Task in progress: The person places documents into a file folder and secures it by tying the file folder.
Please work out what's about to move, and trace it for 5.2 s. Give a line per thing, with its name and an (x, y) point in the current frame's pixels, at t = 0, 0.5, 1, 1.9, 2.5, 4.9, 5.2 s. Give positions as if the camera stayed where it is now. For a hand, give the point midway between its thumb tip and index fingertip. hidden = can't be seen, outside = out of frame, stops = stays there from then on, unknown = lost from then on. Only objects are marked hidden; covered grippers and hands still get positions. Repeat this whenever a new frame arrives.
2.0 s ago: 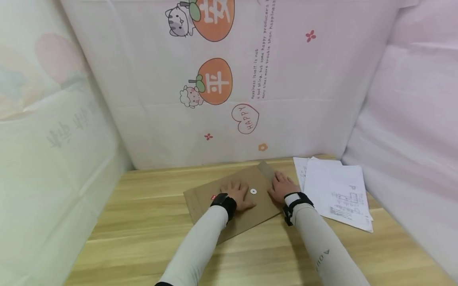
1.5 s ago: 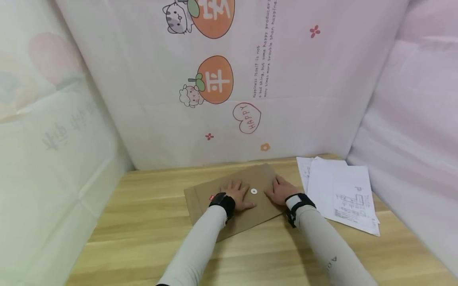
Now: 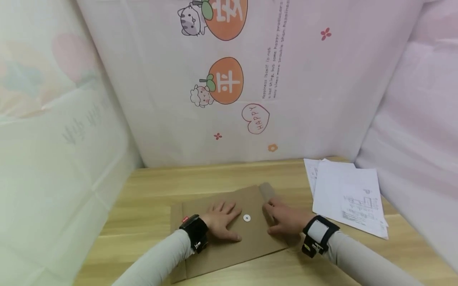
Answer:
thin stack of white drawing sheets: (349, 197) (349, 197) (349, 197) (349, 197) (349, 197) hidden (337, 169)
left hand: (246, 223) (248, 219) (264, 214) unknown
right hand: (271, 218) (273, 213) (273, 207) (286, 214) (298, 208) unknown

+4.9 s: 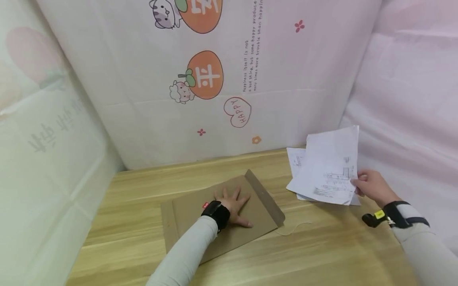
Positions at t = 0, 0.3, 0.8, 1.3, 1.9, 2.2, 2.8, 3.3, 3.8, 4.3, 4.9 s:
thin stack of white drawing sheets: hidden (317, 156) (290, 171) (286, 185) (281, 202) (279, 203) (277, 206) (270, 209) (273, 209) (272, 211) (268, 218)

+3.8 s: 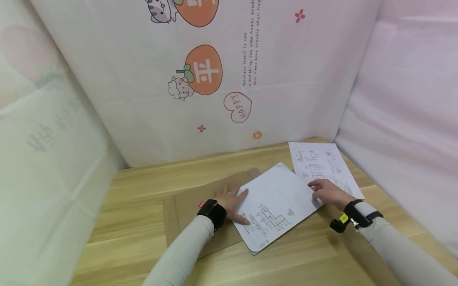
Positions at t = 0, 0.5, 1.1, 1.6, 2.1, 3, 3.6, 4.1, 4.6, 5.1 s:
thin stack of white drawing sheets: (275, 205) (274, 207) (269, 214) (270, 215) (269, 217) (286, 217) (277, 208) (277, 209) (277, 208) (301, 191)
left hand: (253, 205) (252, 207) (250, 207) (250, 208) (250, 208) (243, 205) (243, 204) unknown
right hand: (314, 191) (305, 192) (301, 208) (301, 209) (299, 205) (324, 205) (319, 209) (320, 192) (313, 212) (339, 204)

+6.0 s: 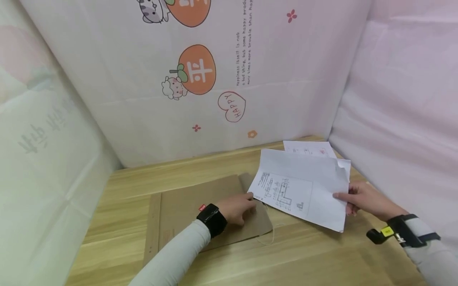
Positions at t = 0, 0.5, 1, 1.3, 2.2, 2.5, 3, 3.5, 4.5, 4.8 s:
brown kraft file folder: (207, 214) (206, 216) (208, 213) (207, 214) (209, 213) (210, 217) (207, 223) (205, 224) (213, 223) (214, 224)
thin stack of white drawing sheets: (301, 187) (297, 188) (287, 200) (284, 202) (278, 204) (275, 206) (273, 204) stops
left hand: (251, 217) (246, 216) (244, 209) (243, 211) (245, 214) (246, 215) (245, 215) (244, 209) (249, 207) (250, 208)
right hand: (340, 197) (339, 198) (331, 204) (329, 205) (314, 198) (306, 199) (299, 195) (297, 198) (284, 202) (286, 203)

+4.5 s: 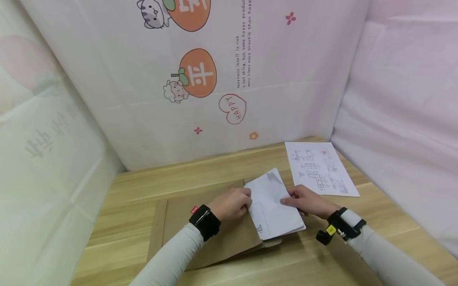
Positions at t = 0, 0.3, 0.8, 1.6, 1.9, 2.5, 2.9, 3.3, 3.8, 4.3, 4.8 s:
thin stack of white drawing sheets: (270, 206) (272, 206) (275, 204) (275, 206) (273, 206) (268, 209) (267, 212) (264, 214) (263, 215) stops
right hand: (286, 203) (288, 204) (292, 201) (291, 203) (284, 205) (277, 204) (273, 209) (270, 205) (271, 199) (263, 203) (267, 216)

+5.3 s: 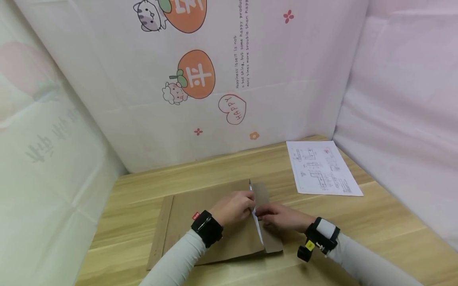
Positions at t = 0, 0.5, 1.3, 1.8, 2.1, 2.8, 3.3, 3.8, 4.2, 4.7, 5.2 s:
brown kraft file folder: (216, 222) (215, 221) (213, 220) (210, 217) (211, 215) (211, 218) (207, 216) (208, 219) stops
left hand: (255, 210) (255, 210) (254, 209) (245, 201) (244, 199) (243, 202) (240, 198) (244, 200) (247, 206) (248, 210) (249, 212)
right hand: (261, 216) (253, 214) (251, 217) (266, 202) (266, 214) (285, 214) (332, 213) (326, 186) (343, 181) (336, 184) (345, 180)

